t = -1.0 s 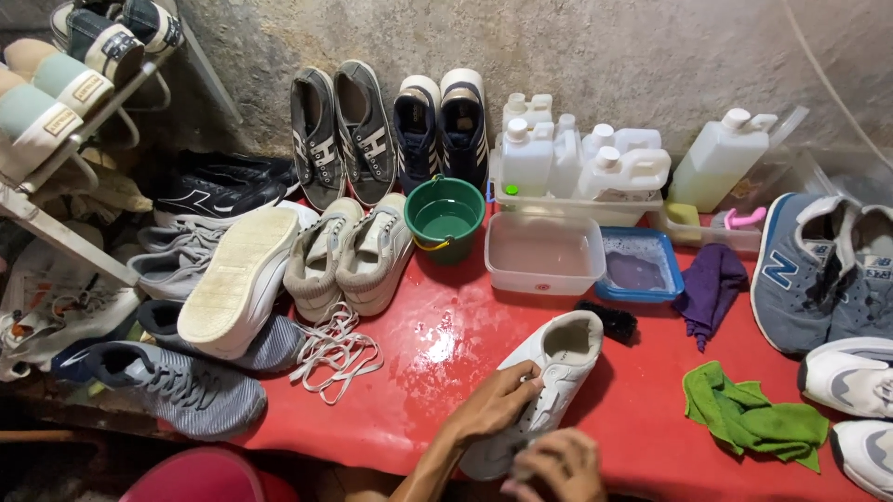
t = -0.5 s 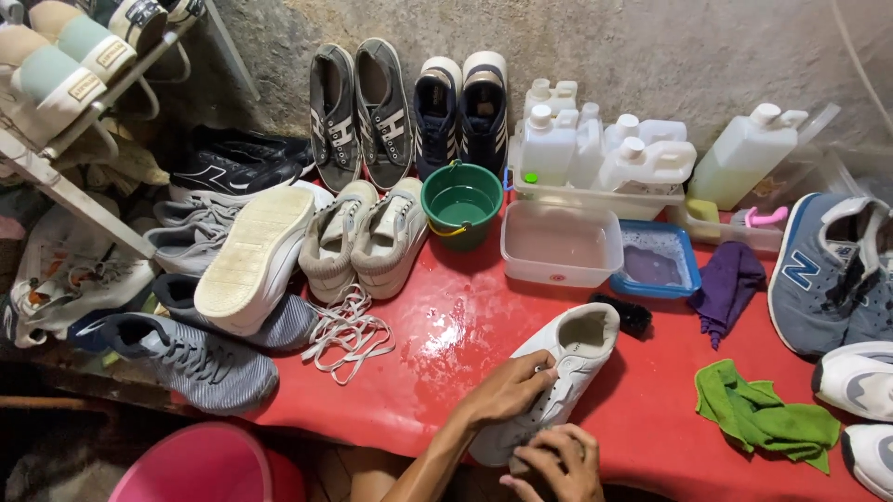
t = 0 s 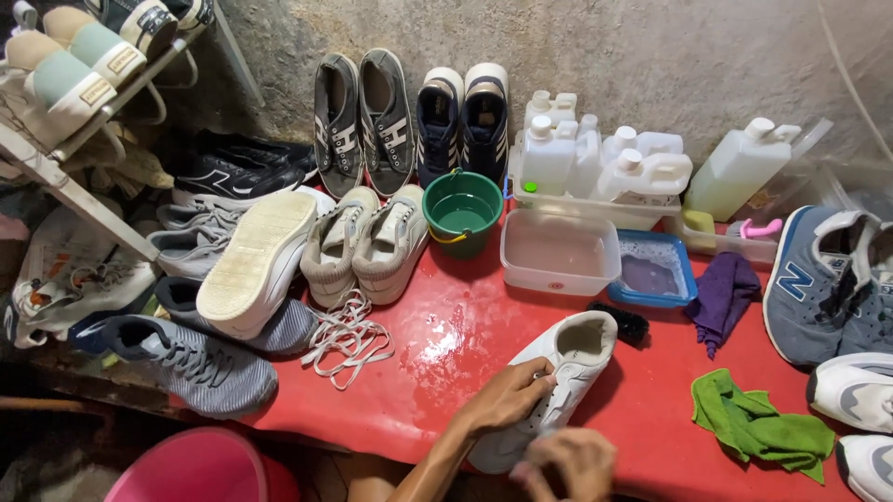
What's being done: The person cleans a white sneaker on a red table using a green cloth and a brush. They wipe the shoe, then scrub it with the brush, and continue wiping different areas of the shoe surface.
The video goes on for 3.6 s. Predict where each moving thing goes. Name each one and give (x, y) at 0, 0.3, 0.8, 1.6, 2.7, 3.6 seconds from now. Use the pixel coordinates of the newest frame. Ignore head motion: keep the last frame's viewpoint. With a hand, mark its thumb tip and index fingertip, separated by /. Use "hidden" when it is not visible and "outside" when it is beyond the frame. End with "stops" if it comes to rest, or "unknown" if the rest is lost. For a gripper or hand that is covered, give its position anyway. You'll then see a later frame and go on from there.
white laceless sneaker: (548, 389) (547, 391) (548, 387) (547, 397) (552, 410) (554, 408)
small scrubbing brush: (534, 466) (529, 468) (546, 457) (551, 459) (577, 429) (509, 468)
right hand: (512, 472)/(535, 446) (506, 466)/(530, 446) (511, 464)/(534, 449) (531, 460)/(548, 448) (539, 439)/(554, 418) (499, 459)/(506, 445)

